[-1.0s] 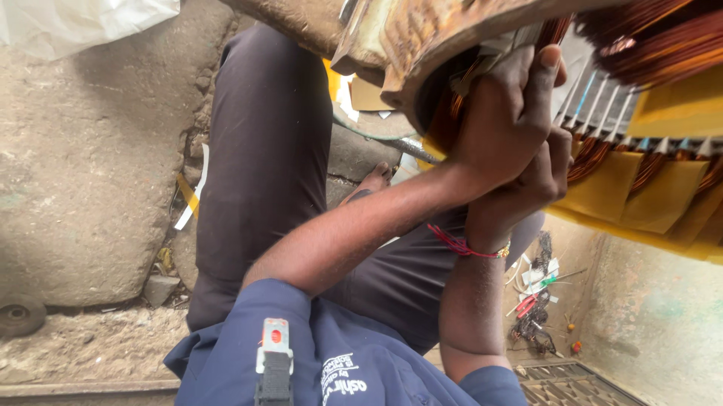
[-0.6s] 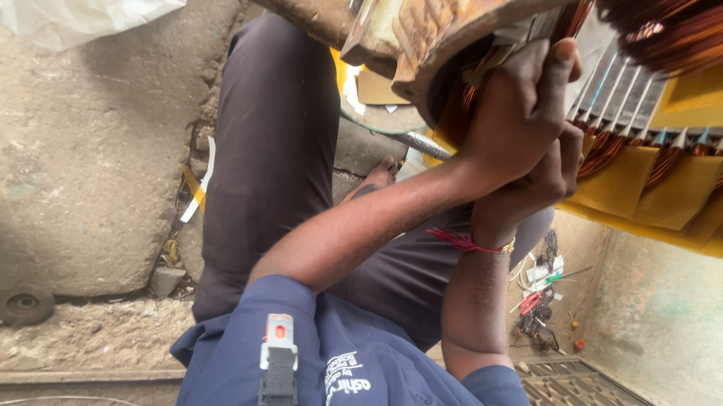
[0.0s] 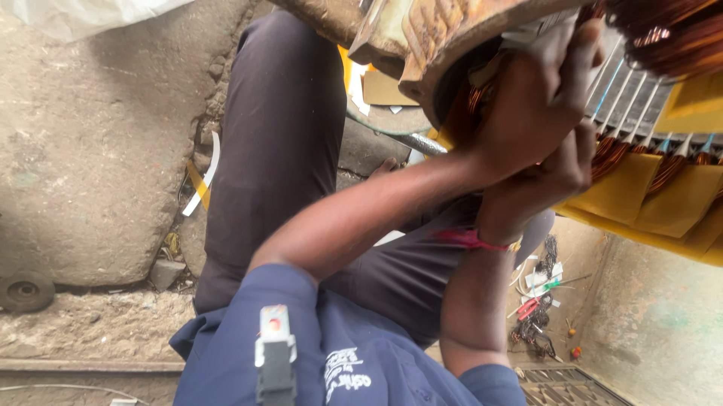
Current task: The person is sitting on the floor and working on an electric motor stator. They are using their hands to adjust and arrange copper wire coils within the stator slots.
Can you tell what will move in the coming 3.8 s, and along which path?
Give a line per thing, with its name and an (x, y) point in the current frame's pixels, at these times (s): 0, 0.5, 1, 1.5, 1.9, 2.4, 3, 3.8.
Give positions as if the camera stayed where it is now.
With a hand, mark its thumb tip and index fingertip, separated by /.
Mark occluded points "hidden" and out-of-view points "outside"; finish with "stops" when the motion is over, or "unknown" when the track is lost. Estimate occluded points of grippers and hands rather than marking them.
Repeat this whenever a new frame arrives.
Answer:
copper wire coil bundle: (590, 14) (590, 7) (597, 9) (599, 4) (595, 10) (599, 19) (594, 11) (588, 31)
left hand: (589, 46)/(576, 82) (592, 32)/(581, 73) (599, 35)/(591, 63) (593, 46)/(585, 75) (592, 52)/(585, 81) (600, 44)/(592, 74) (594, 46)/(588, 77) (584, 51)/(584, 70)
right hand: (522, 127)/(540, 114) (529, 121)/(551, 103) (534, 122)/(553, 98) (534, 110)/(553, 95) (534, 123)/(555, 99) (534, 132)/(557, 107) (541, 123)/(556, 101) (535, 130)/(551, 109)

